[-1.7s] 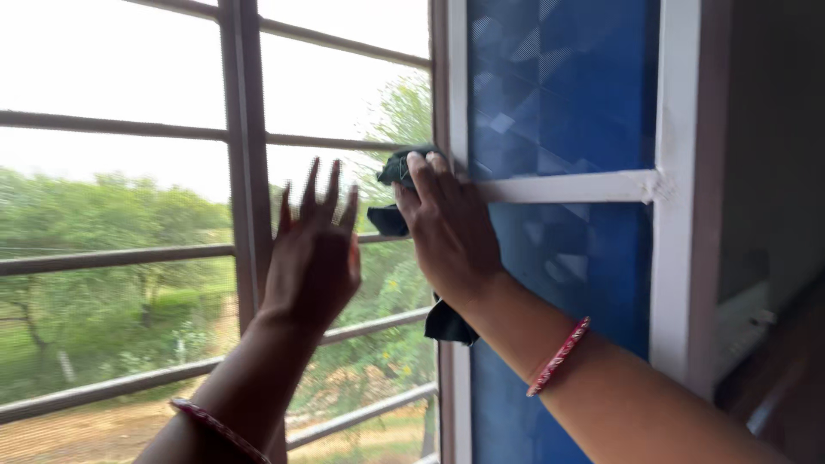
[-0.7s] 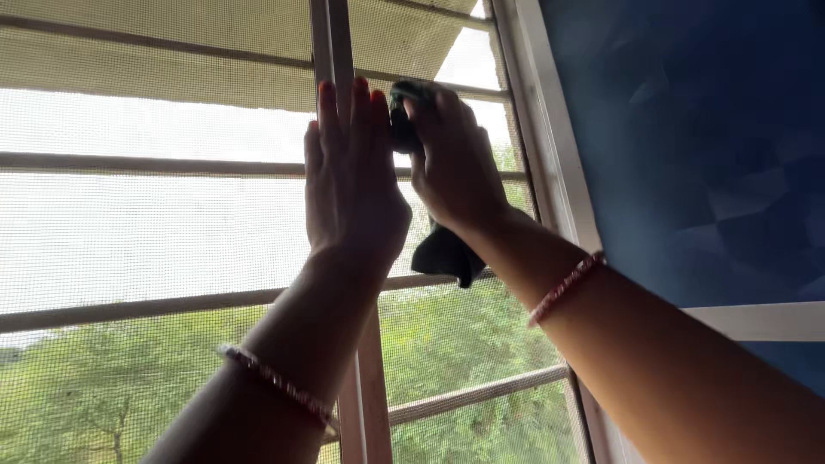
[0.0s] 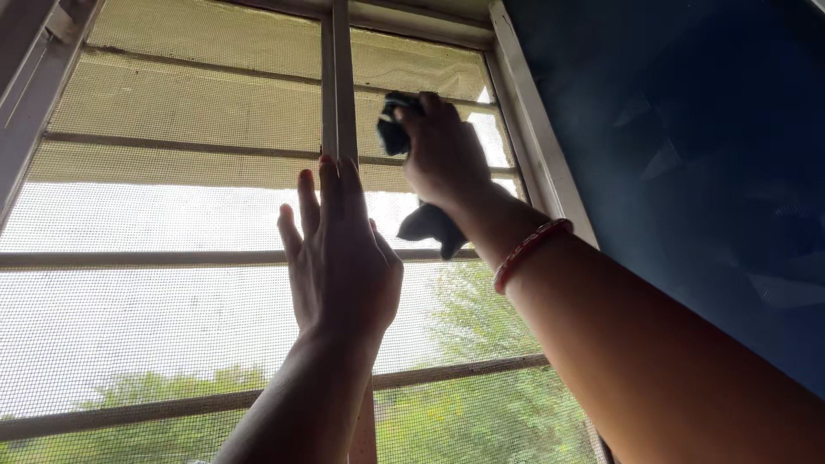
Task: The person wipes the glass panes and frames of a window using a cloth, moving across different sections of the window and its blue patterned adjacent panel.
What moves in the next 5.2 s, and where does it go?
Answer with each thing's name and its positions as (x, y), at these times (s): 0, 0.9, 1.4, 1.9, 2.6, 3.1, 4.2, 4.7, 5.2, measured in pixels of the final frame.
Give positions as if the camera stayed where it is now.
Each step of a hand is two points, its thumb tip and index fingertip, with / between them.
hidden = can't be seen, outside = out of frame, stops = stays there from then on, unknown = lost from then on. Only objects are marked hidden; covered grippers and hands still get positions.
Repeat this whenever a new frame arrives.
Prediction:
dark green cloth: (419, 161) (419, 203) (419, 293) (446, 365) outside outside outside outside outside
left hand: (364, 224)/(337, 156) (349, 218)/(323, 163) (365, 328)/(371, 291) (395, 403)/(369, 343) outside outside outside outside outside
right hand: (422, 154)/(403, 109) (377, 175)/(391, 138) (360, 265)/(364, 215) (379, 370)/(393, 302) outside outside outside outside outside

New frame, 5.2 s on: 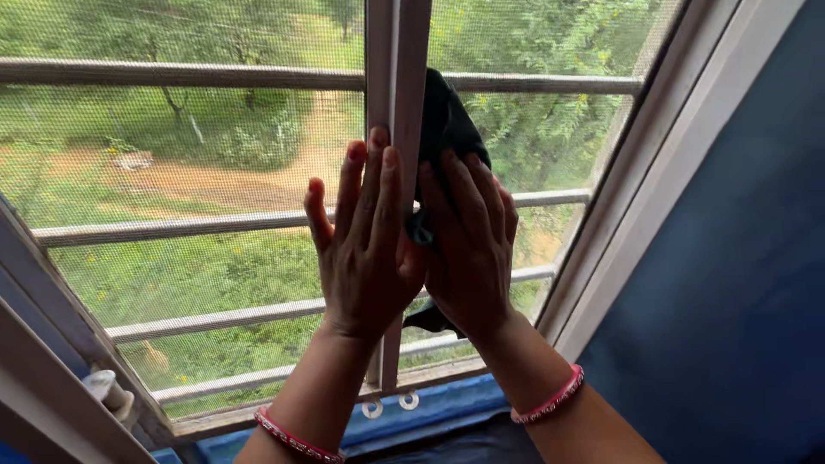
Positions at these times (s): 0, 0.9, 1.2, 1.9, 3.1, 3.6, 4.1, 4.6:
dark green cloth: (454, 187) (454, 164) (463, 174) (483, 176) (531, 27) (466, 239) outside (477, 231)
left hand: (397, 222)/(387, 151) (396, 226)/(378, 163) (387, 229)/(370, 162) (395, 229)/(379, 164) (390, 216)/(372, 150) (399, 205)/(377, 142) (407, 210)/(389, 141) (406, 198)/(387, 129)
right hand: (419, 218)/(430, 163) (447, 212)/(438, 152) (468, 209)/(459, 151) (474, 217)/(470, 163) (530, 76)/(545, 18) (409, 287)/(441, 234) (527, 17)/outside (451, 263)/(454, 223)

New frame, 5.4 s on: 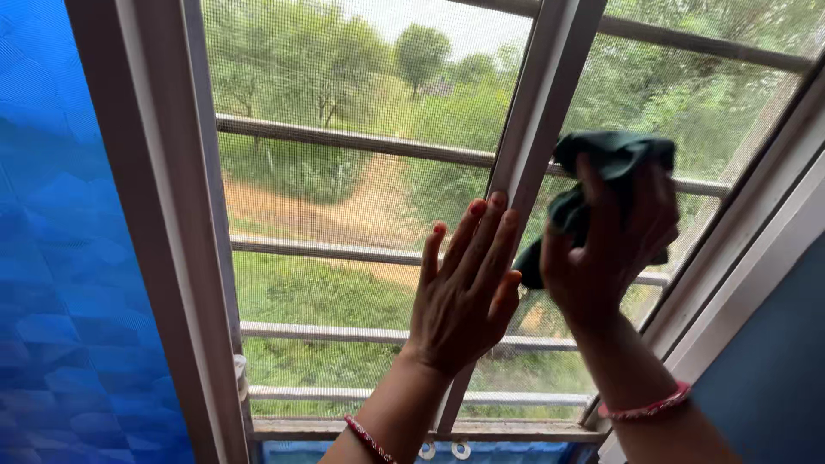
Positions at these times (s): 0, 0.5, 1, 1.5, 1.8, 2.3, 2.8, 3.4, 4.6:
dark green cloth: (603, 187) (550, 238) (457, 276) (417, 114) (375, 237) (431, 25) (437, 84) (464, 52) outside
left hand: (509, 272)/(507, 212) (479, 290)/(473, 228) (401, 285)/(397, 225) (296, 266)/(288, 199) (279, 275)/(291, 219) (308, 70)/(330, 33) (345, 11)/outside outside outside
right hand: (562, 209)/(587, 165) (534, 255)/(539, 216) (430, 303)/(405, 258) (386, 117)/(352, 60) (349, 249)/(311, 203) (381, 50)/outside (404, 92)/(390, 35) (426, 46)/outside outside

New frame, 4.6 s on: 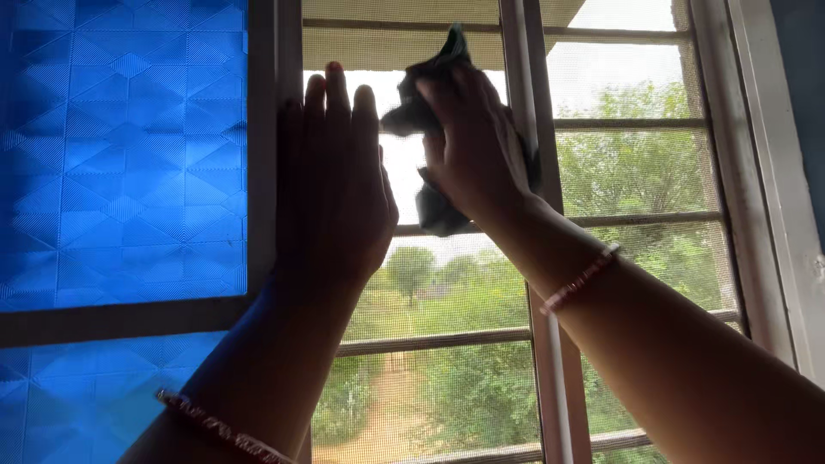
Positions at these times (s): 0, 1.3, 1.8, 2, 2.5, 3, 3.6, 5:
dark green cloth: (451, 129) (428, 79) (444, 189) (440, 204) outside outside (396, 78) (340, 309)
left hand: (372, 149)/(360, 89) (414, 162)/(378, 86) (443, 164)/(379, 85) (436, 171)/(377, 83) (350, 54)/outside (369, 45)/outside (362, 68)/(313, 21) (264, 278)/(244, 233)
right hand: (419, 130)/(410, 83) (394, 65)/(401, 23) (338, 177)/(341, 138) (341, 178)/(346, 127) outside outside outside/(368, 6) (315, 221)/(326, 235)

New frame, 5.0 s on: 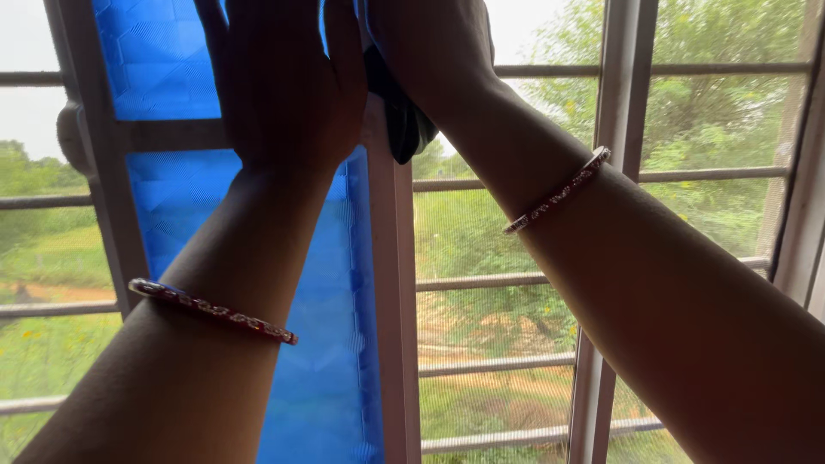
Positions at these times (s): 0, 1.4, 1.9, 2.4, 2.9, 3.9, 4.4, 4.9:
dark green cloth: (402, 97) (410, 263) (412, 318) (422, 429) outside outside outside (422, 453)
left hand: (342, 18)/outside (321, 184)/(283, 136) (331, 243)/(299, 201) (355, 370)/(309, 305) (364, 410)/(325, 343) (368, 410)/(334, 356) (364, 423)/(328, 366) (350, 428)/(310, 355)
right hand: outside/(389, 10) (393, 247)/(390, 202) (405, 310)/(408, 262) (411, 448)/(411, 381) outside outside/(418, 453) outside (408, 461)/(382, 421)

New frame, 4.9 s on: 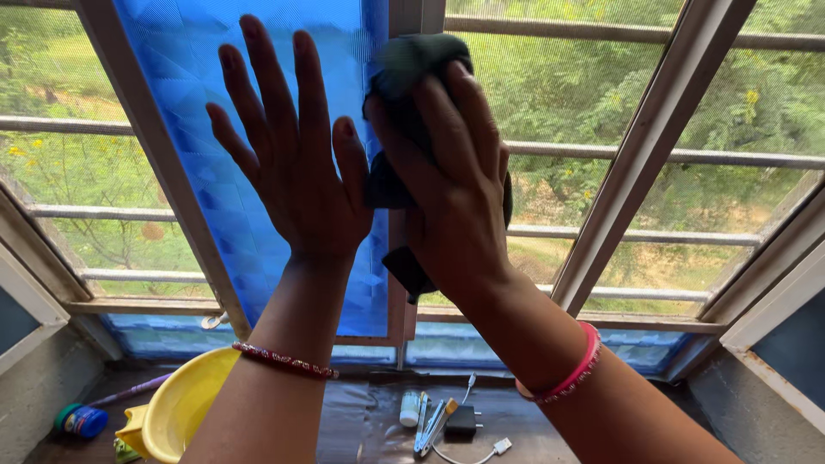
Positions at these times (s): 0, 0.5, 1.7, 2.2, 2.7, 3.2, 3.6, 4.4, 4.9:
dark green cloth: (419, 148) outside hidden hidden hidden hidden hidden hidden hidden
left hand: (346, 116)/(298, 36) (341, 81)/outside unknown
right hand: (405, 158)/(380, 111) outside unknown

